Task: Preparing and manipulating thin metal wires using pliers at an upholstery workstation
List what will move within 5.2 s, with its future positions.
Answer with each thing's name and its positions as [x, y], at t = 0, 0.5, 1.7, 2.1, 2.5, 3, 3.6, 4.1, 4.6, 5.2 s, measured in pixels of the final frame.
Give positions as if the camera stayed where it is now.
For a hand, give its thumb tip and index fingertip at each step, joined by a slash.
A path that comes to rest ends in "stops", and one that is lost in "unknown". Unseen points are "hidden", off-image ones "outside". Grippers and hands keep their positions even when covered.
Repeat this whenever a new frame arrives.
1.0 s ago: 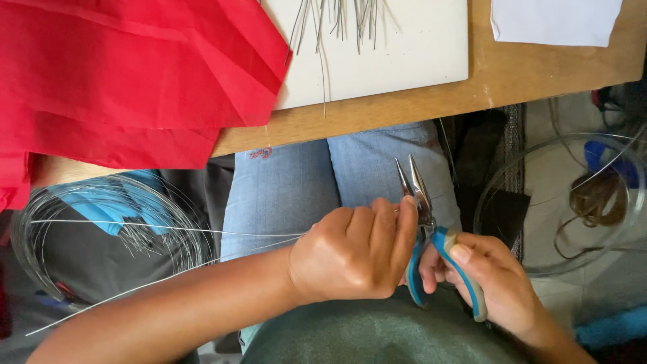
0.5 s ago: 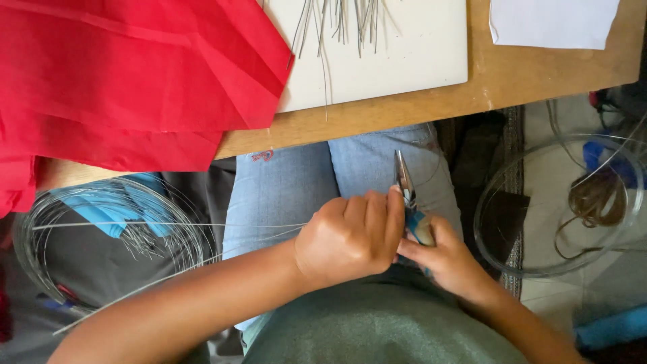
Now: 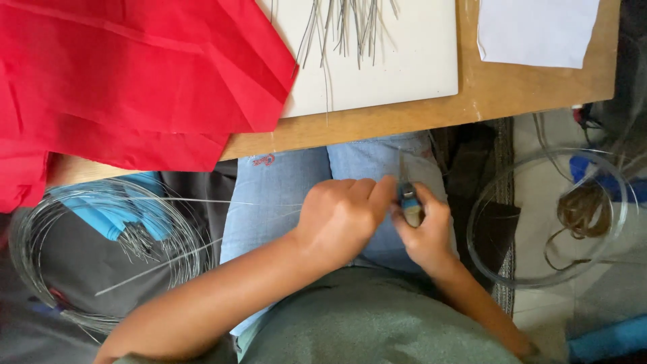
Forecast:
blue-handled needle-nose pliers: [407, 194] [443, 184] [524, 34] stops
few straight cut wires: [233, 205] [211, 199] [328, 56] [330, 66] stops
long thin wire strand: hidden hidden hidden [633, 210] [506, 212] [483, 161] [503, 248] [476, 202] [529, 235] [507, 183]
left hand: [371, 187]/[375, 200] [385, 175]/[376, 204] [341, 147]/[340, 149] [347, 172]/[375, 173] [452, 264]/[501, 225] [470, 197]/[481, 211] [487, 266]/[484, 279] [454, 213]/[461, 202] [478, 186]/[499, 200] [473, 234]/[472, 248]
right hand: [393, 206]/[398, 200] [416, 207]/[416, 202] [610, 68]/outside outside [469, 270]/[435, 262] [480, 288]/[479, 299] [478, 153]/[486, 137] [509, 203]/[490, 197] [467, 270]/[453, 275] [478, 261]/[461, 251]

